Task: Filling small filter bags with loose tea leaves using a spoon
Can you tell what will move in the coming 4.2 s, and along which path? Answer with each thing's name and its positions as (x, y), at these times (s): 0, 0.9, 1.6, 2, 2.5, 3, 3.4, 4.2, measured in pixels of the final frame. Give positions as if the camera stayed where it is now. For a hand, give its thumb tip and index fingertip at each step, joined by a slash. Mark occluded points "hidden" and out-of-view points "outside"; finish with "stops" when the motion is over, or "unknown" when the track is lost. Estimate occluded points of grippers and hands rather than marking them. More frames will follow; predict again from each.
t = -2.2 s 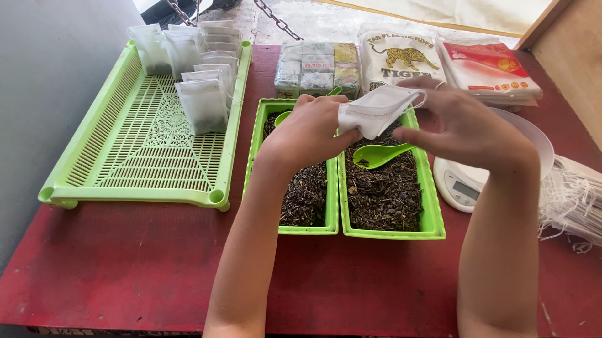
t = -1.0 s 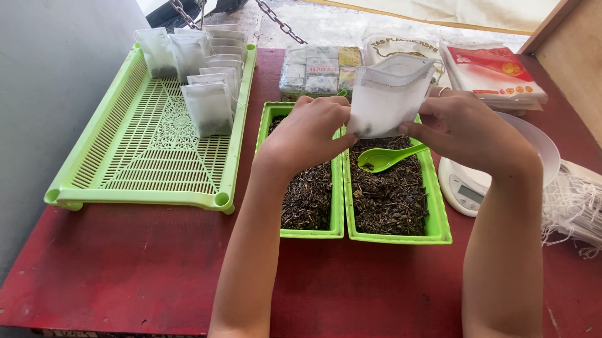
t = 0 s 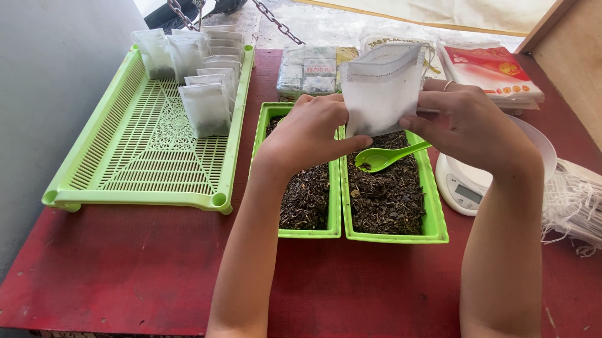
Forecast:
white drawstring filter bag: (381, 92) (381, 91) (377, 92) (379, 112) (382, 128) (392, 129) (387, 136) (378, 138)
left hand: (368, 144)/(335, 141) (362, 137)/(356, 130) (381, 142)/(372, 107) (364, 150)/(343, 143) (362, 160)/(347, 146) (389, 119)/(373, 104) (382, 115)/(375, 113) (372, 107)/(367, 112)
right hand: (401, 121)/(412, 128) (406, 114)/(423, 123) (403, 118)/(435, 127) (400, 123)/(394, 101) (400, 119)/(395, 109) (401, 116)/(404, 113) (394, 120)/(399, 117) (377, 130)/(383, 114)

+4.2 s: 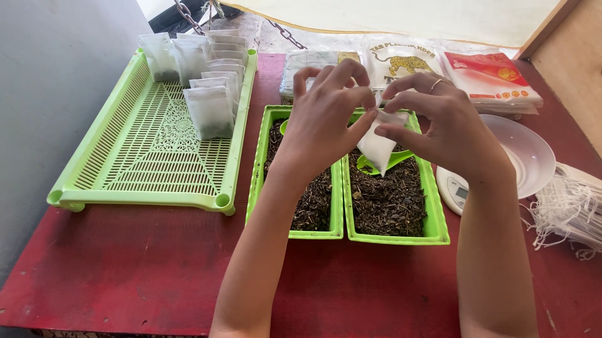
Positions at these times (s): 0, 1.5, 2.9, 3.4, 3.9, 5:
white drawstring filter bag: (380, 140) (375, 137) (374, 131) stops
green plastic spoon: (395, 159) (395, 159) (395, 159) (395, 159) (392, 158) (380, 151)
left hand: (374, 109)/(369, 114) (372, 120)/(368, 119) (384, 167)/(359, 144) (364, 169)/(337, 158) (358, 168)/(332, 151) (355, 167)/(331, 151)
right hand: (379, 131)/(385, 116) (388, 123)/(390, 122) (397, 118)/(393, 111) (398, 120)/(394, 112) (417, 148)/(424, 139) (409, 121)/(410, 119)

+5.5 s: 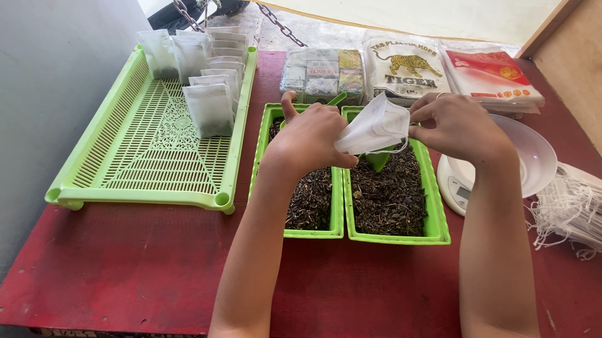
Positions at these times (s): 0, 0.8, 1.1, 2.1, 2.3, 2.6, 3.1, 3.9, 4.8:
white drawstring filter bag: (375, 127) (364, 133) (354, 135) (368, 137) (366, 137) (365, 136) (363, 132) (362, 129) (375, 111)
green plastic spoon: (384, 154) (418, 132) (436, 122) (430, 104) (429, 101) (427, 96) (427, 86) (389, 146) (386, 157)
left hand: (357, 166)/(332, 151) (342, 166)/(325, 151) (324, 166)/(314, 151) (348, 176)/(332, 162) (350, 176)/(332, 162) (352, 174)/(333, 164) (355, 170)/(333, 164) (348, 168)/(329, 161) (371, 153)/(340, 148)
right hand: (411, 131)/(410, 133) (445, 106)/(444, 112) (486, 90)/(479, 100) (478, 83)/(477, 87) (482, 80)/(477, 83) (481, 79)/(479, 82) (482, 76)/(484, 76) (407, 125)/(431, 146) (382, 121)/(378, 116)

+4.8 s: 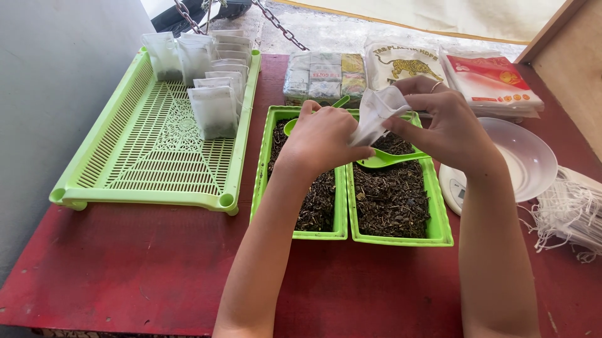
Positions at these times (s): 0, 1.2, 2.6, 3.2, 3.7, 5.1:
white drawstring filter bag: (379, 114) (395, 86) (415, 98) (401, 91) (396, 96) (404, 94)
left hand: (375, 155)/(344, 149) (369, 130)/(364, 134) (383, 137)/(384, 129) (369, 129)/(365, 131) (379, 134)/(364, 131) (377, 104)/(368, 124)
right hand: (386, 123)/(382, 118) (395, 130)/(394, 120) (393, 132)/(392, 119) (398, 130)/(410, 134) (399, 131)/(395, 121) (410, 108)/(420, 126)

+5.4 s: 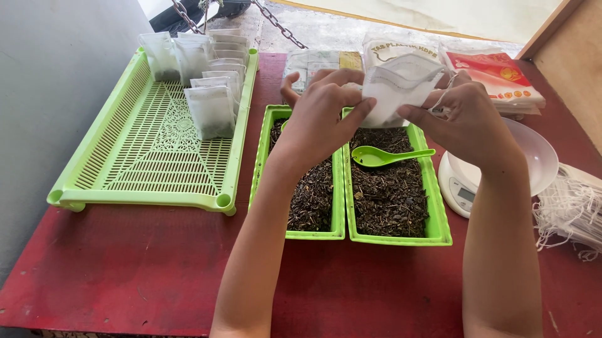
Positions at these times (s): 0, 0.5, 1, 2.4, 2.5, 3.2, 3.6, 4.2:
white drawstring filter bag: (399, 89) (394, 99) (393, 104) (384, 130) (384, 132) (385, 140) (381, 135) (379, 140)
left hand: (372, 103)/(364, 122) (381, 126)/(360, 136) (382, 122)/(365, 131) (384, 117)/(378, 116) (389, 120)/(381, 116) (391, 122)/(382, 118) (373, 111)/(374, 116) (384, 123)/(384, 106)
right hand: (400, 112)/(407, 120) (401, 117)/(404, 127) (392, 128)/(389, 112) (396, 118)/(397, 111) (395, 119)/(396, 112) (389, 122)/(394, 119) (418, 90)/(394, 94) (395, 122)/(392, 117)

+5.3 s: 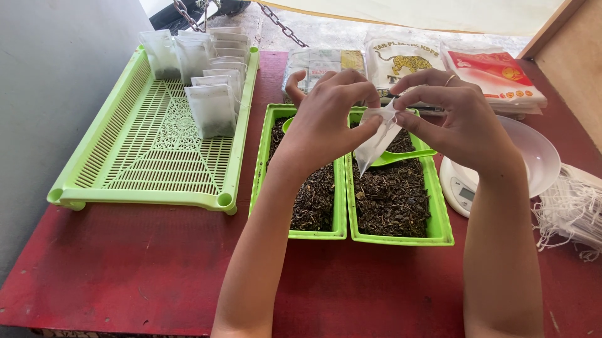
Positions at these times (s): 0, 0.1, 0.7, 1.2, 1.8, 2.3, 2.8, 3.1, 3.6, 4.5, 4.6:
white drawstring filter bag: (377, 137) (378, 139) (375, 145) (381, 137) (385, 129) (381, 121) (380, 122) (382, 123) (378, 121) stops
green plastic spoon: (392, 157) (392, 157) (392, 157) (392, 157) (392, 157) (392, 157) (391, 155) (381, 147) (382, 141) (392, 149) (394, 148)
left hand: (379, 114)/(372, 116) (389, 125)/(379, 114) (385, 117)/(380, 124) (403, 153)/(389, 111) (386, 169)/(361, 159) (364, 164)/(340, 154) (364, 163)/(340, 152) (365, 162)/(342, 152) (361, 161)/(340, 150) stops
right hand: (397, 118)/(393, 114) (396, 119)/(395, 118) (390, 128)/(387, 118) (401, 120)/(398, 112) (406, 115)/(410, 104) (414, 142)/(413, 138) (426, 154)/(426, 158) (410, 127)/(400, 116) (404, 112)/(404, 104) (408, 128)/(407, 128) (409, 123)/(407, 121)

